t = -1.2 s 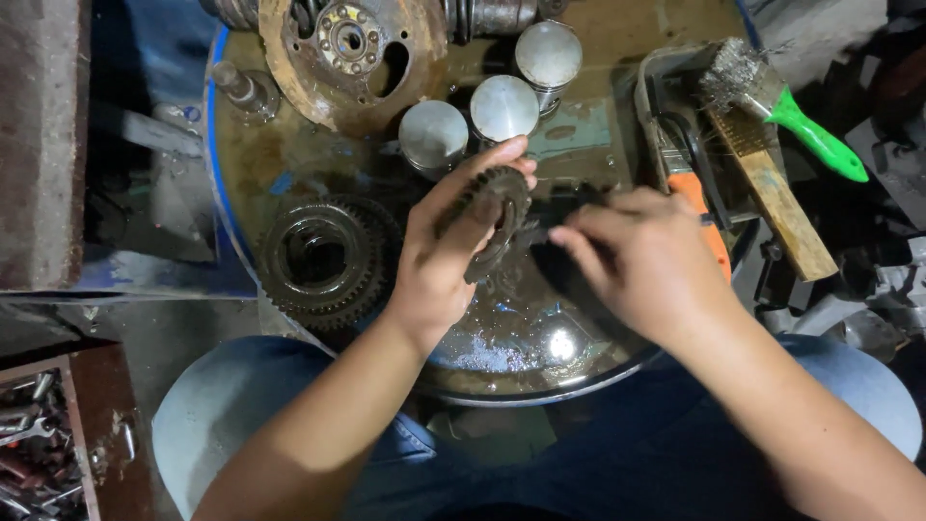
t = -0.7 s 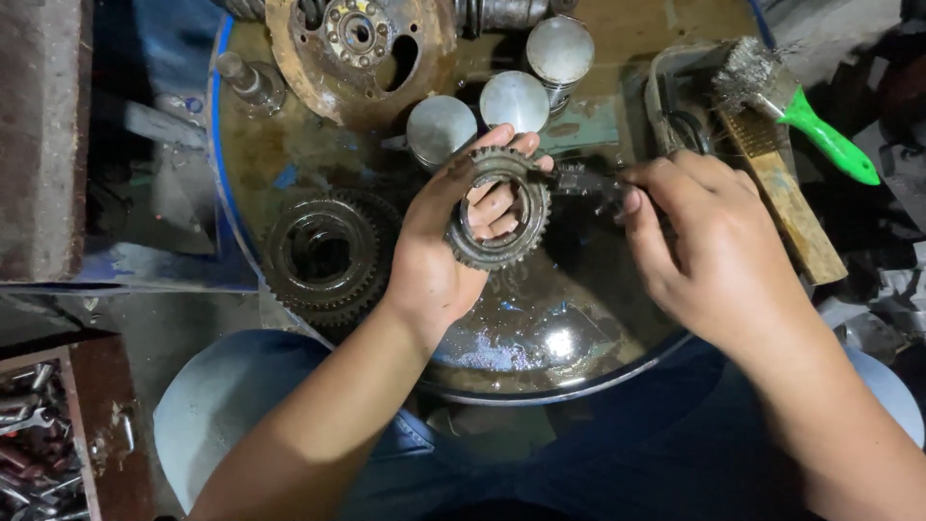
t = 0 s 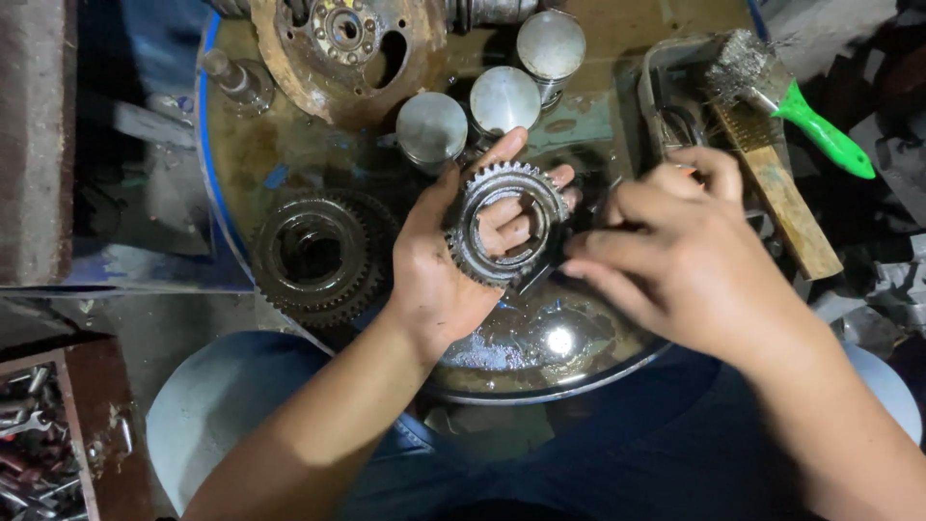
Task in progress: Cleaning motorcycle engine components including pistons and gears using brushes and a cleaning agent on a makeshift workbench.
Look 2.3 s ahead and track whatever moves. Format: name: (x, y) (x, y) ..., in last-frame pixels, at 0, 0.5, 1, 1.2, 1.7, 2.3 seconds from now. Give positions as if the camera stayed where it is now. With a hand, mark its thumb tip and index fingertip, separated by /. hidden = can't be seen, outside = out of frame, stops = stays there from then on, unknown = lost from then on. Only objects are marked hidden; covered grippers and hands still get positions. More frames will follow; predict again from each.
left hand: (451, 169)/(525, 138) (460, 175)/(545, 158) (483, 192)/(532, 155) (497, 207)/(526, 155) (452, 202)/(502, 152) (441, 196)/(496, 151)
right hand: (571, 277)/(585, 254) (574, 263)/(595, 243) (557, 260)/(573, 247) (563, 252)/(581, 236) (546, 248)/(554, 238) (528, 260)/(541, 247)

